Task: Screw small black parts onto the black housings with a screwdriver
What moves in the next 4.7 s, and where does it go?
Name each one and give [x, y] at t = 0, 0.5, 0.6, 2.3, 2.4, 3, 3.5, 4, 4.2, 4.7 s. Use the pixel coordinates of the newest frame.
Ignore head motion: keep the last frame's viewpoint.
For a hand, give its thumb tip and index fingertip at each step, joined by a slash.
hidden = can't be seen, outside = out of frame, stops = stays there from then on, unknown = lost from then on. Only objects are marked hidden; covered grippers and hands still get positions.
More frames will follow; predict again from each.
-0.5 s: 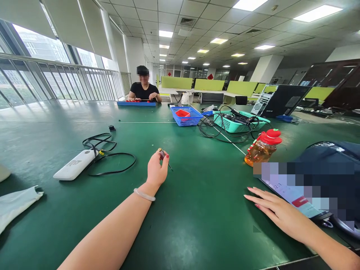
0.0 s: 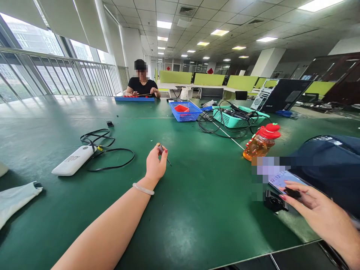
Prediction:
black plastic housing: [274, 202] [273, 203] [272, 202] [274, 203] [276, 203] [268, 196] [292, 219] [293, 216] stops
flat black cover piece: [292, 193] [283, 200] [285, 199] hidden hidden hidden [305, 204] hidden hidden hidden
right hand: [283, 194]/[283, 188] [277, 202]/[275, 194] [280, 199]/[277, 192] [278, 209]/[270, 199] [278, 203]/[272, 196] [271, 197]/[271, 201] [307, 212]/[299, 201] [293, 219]/[281, 204] [287, 219]/[277, 204] [288, 216]/[278, 202]

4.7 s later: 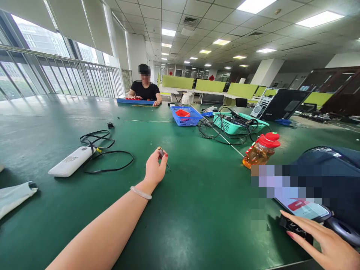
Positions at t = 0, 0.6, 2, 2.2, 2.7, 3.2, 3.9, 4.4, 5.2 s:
slim silver screwdriver: [163, 155] [164, 155] [202, 166] [204, 159] [199, 163] [197, 165] [198, 163] [197, 165] [201, 171]
black plastic housing: [294, 229] [279, 226] [179, 173] [178, 172] [178, 172] [177, 171] [178, 171] [179, 175] [182, 187]
left hand: [165, 154]/[166, 156] [166, 154]/[166, 157] [188, 176]/[188, 155] [183, 177]/[184, 161] [181, 176]/[182, 167] [181, 176]/[180, 168] [180, 176]/[180, 168] [182, 178]/[185, 169] [186, 193]/[190, 185]
right hand: [289, 229]/[278, 213] [277, 230]/[268, 215] [198, 163]/[192, 162] [198, 156]/[196, 156] [204, 151]/[204, 162] [197, 156]/[203, 164] [199, 156]/[204, 163] [199, 158]/[206, 163] [200, 162]/[208, 166]

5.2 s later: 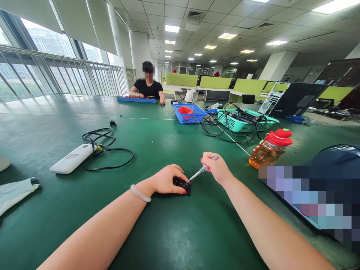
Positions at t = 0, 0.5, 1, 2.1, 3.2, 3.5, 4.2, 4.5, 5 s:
slim silver screwdriver: [202, 170] [200, 165] [197, 162] [199, 163] [195, 161] [194, 162] [196, 160] [195, 162] [191, 169]
black plastic housing: [182, 186] [182, 185] [183, 186] [184, 184] [179, 172] stops
left hand: [186, 193]/[190, 184] [186, 194]/[190, 185] [187, 195]/[192, 187] [188, 192]/[192, 182] [184, 177]/[185, 168] stops
right hand: [201, 161]/[210, 165] [193, 155]/[199, 165] [193, 155]/[199, 142] [205, 152]/[204, 146] [201, 154]/[204, 154] [199, 154]/[203, 155] [200, 154]/[201, 154] [198, 157]/[197, 156] [193, 166]/[188, 166]

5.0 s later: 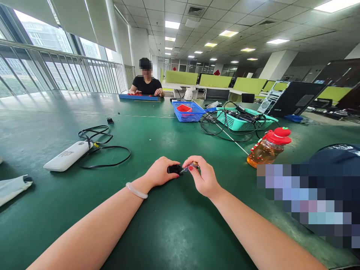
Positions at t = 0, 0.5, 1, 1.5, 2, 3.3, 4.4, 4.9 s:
slim silver screwdriver: [188, 167] [183, 170] [190, 161] [211, 154] [208, 160] [195, 166] stops
black plastic housing: [174, 170] [172, 170] [175, 170] [175, 169] [174, 169] [68, 208] [53, 217] [51, 215]
small black insert with metal contacts: [195, 168] [195, 168] [195, 168] [195, 168] [183, 173] hidden hidden hidden
left hand: [178, 176]/[182, 166] [180, 175]/[181, 169] [178, 174]/[182, 164] [167, 159]/[172, 152] [169, 160]/[169, 162] [67, 207]/[77, 197] [36, 216]/[57, 201] [53, 216]/[53, 193]
right hand: [190, 164]/[185, 164] [185, 170]/[180, 170] [194, 159]/[191, 158] [217, 147]/[217, 145] [215, 148]/[215, 147] [192, 167]/[187, 163] stops

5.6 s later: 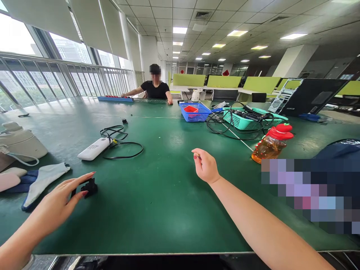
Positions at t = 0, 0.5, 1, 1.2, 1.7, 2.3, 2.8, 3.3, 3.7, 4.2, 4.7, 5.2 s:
slim silver screwdriver: [198, 156] [198, 155] [196, 156] [196, 156] [199, 155] [191, 163] [187, 165] [188, 162] [189, 160] [190, 157] [196, 154] [195, 155]
black plastic housing: [89, 189] [90, 186] [87, 185] [90, 184] [144, 171] [178, 163] stops
left hand: [85, 189]/[91, 174] [92, 188]/[97, 175] [92, 185]/[93, 174] [92, 184]/[94, 175] [146, 174]/[148, 166] [181, 166]/[184, 161] [180, 167]/[184, 161] [177, 167]/[181, 158] [178, 167]/[181, 158] [179, 167]/[181, 158] [179, 168]/[178, 153] [178, 170]/[179, 159]
right hand: [196, 156]/[191, 152] [196, 156]/[191, 152] [195, 156]/[189, 152] [195, 157]/[189, 152] [196, 157]/[192, 152] [189, 164]/[187, 162] [186, 166]/[183, 164] [166, 190]/[165, 193] [170, 186]/[166, 191] [191, 156]/[192, 155] [197, 149]/[200, 150] [194, 151]/[196, 152]

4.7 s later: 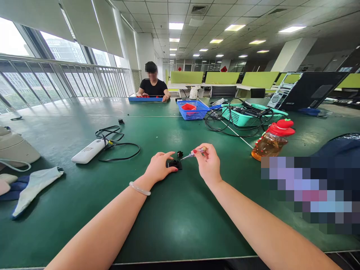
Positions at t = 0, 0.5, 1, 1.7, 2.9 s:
slim silver screwdriver: [193, 154] [192, 156] [183, 162] [191, 151] [192, 150]
left hand: [177, 169]/[175, 153] [176, 171]/[176, 160] [177, 172]/[178, 162] [173, 160]/[173, 150] [175, 160]/[175, 151]
right hand: [194, 149]/[197, 150] [191, 151]/[193, 152] [182, 162]/[181, 163] [195, 150]/[196, 150] [196, 146]/[197, 147]

